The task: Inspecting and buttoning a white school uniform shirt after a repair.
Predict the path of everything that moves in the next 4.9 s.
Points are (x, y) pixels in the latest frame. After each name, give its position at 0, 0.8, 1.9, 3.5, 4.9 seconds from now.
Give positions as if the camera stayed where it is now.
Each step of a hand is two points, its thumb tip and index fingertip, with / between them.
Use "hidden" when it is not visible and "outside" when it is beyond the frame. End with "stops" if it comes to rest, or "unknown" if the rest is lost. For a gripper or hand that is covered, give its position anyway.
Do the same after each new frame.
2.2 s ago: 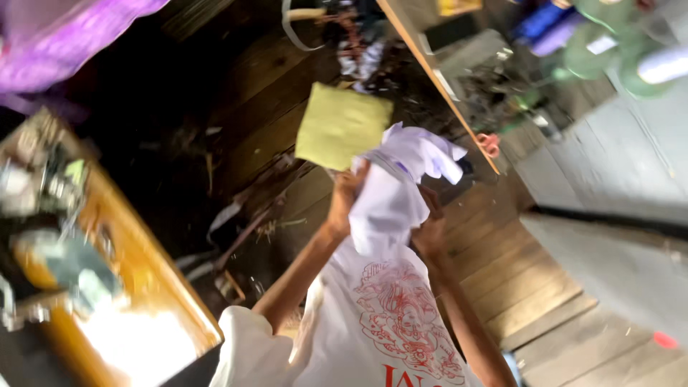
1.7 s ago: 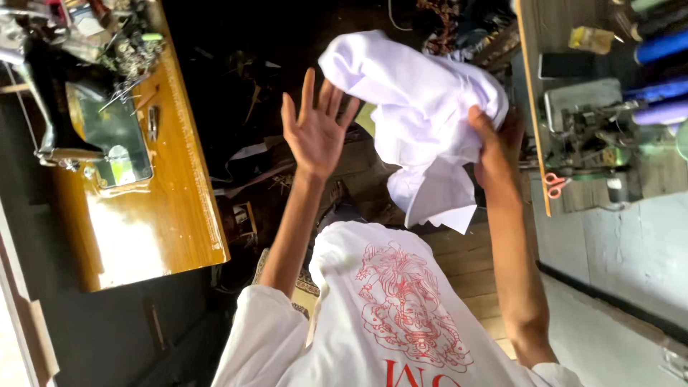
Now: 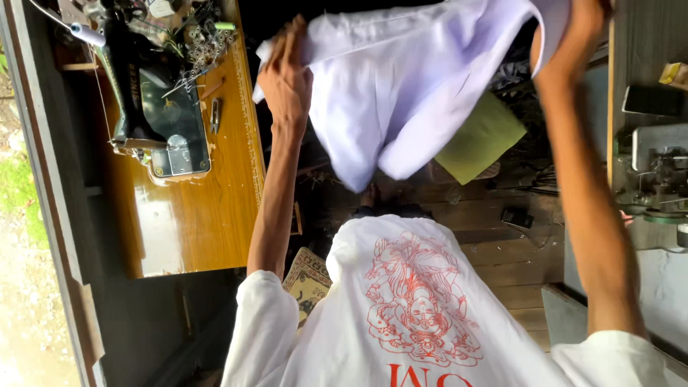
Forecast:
white school uniform shirt: (403, 81) (425, 99) (466, 110) (409, 70) hidden
left hand: (284, 54)/(296, 18) (318, 27)/(321, 44) (397, 106)/(363, 102) (362, 21)/(357, 8) unknown
right hand: (558, 11)/outside (539, 114)/(522, 110) (632, 33)/(645, 29) (469, 76)/(470, 60) unknown

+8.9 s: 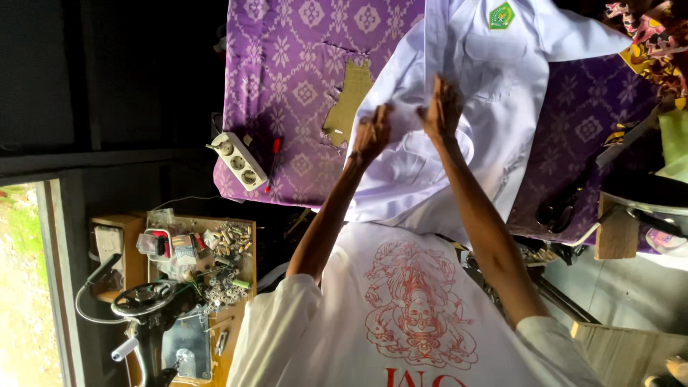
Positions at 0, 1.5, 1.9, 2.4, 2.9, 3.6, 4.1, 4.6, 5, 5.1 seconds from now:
white school uniform shirt: (462, 118) (467, 120) (446, 122) (423, 103) (411, 102) (417, 122) (424, 165) (434, 191) (427, 178) (425, 180)
left hand: (386, 128)/(390, 107) (395, 138)/(397, 137) (300, 68)/(306, 65) (287, 76)/(244, 78) (260, 39)/(224, 25) (336, 191)/(320, 183) (392, 232)/(386, 216) (405, 216)/(403, 212) (402, 206)/(410, 198) (403, 215)/(405, 209)
right hand: (419, 104)/(439, 78) (446, 101)/(448, 90) (438, 109)/(442, 109) (404, 86)/(451, 58) (418, 34)/(426, 32) (391, 180)/(394, 176) (401, 230)/(411, 207) (445, 255)/(436, 247) (425, 249)/(430, 241) (418, 239)/(430, 232)

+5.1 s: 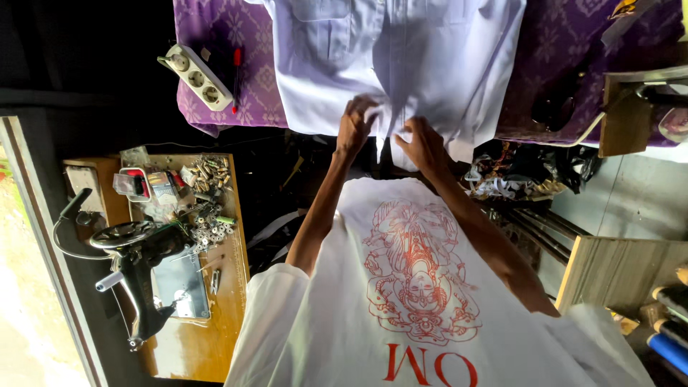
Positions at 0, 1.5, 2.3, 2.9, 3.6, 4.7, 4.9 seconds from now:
white school uniform shirt: (398, 65) (391, 83) (394, 79) (394, 86) (393, 80) (394, 66) (394, 66)
left hand: (377, 113)/(379, 104) (400, 124)/(397, 120) (397, 128)/(393, 126) (396, 129)/(392, 128) (397, 131)/(392, 130) (396, 125)/(393, 125) (396, 123)/(394, 124)
right hand: (396, 139)/(408, 128) (439, 95)/(439, 82) (404, 123)/(409, 123) (395, 127)/(399, 126) (395, 130)/(400, 130) (390, 136)/(392, 131) (389, 136)/(391, 133)

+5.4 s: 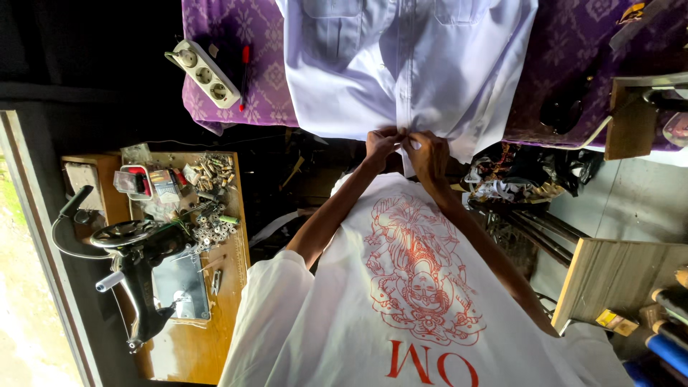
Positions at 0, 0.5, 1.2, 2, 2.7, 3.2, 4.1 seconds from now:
white school uniform shirt: (406, 69) (408, 68) (408, 70) (406, 67) (406, 73) (407, 68) (401, 46)
left hand: (409, 128)/(403, 129) (412, 127)/(407, 130) (409, 127)/(408, 135) (411, 128)/(413, 138) (408, 144)/(405, 141) (401, 108)/(402, 106) (406, 102)/(403, 98)
right hand: (403, 136)/(405, 135) (409, 134)/(411, 136) (402, 139)/(407, 144) (408, 135)/(411, 135) (404, 120)/(417, 120) (411, 105)/(413, 103) (406, 107)/(405, 105)

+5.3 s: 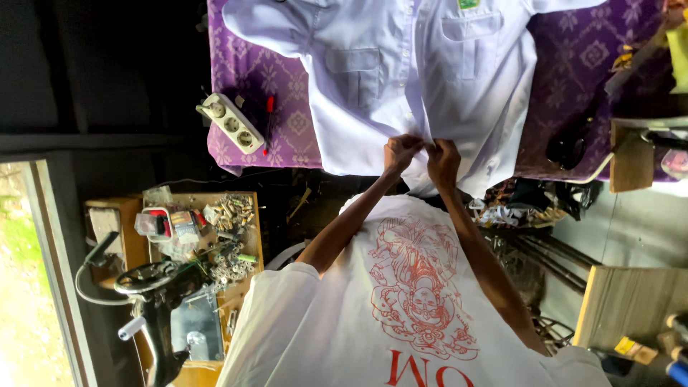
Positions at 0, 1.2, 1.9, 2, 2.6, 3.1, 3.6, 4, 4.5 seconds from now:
white school uniform shirt: (419, 81) (402, 49) (410, 54) (409, 56) (412, 49) (416, 51) (421, 63) (428, 58) (428, 71)
left hand: (426, 142)/(422, 138) (412, 130)/(416, 134) (413, 130)/(416, 131) (414, 131)/(416, 132) (417, 132)/(421, 132) (416, 134)/(422, 134) (425, 142)/(423, 139) (423, 141)/(427, 140) (420, 142)/(426, 140)
right hand: (425, 143)/(431, 145) outside outside outside outside (377, 9)/outside (401, 99)/(397, 101) (358, 63)/(362, 61) (359, 72)/(362, 68)

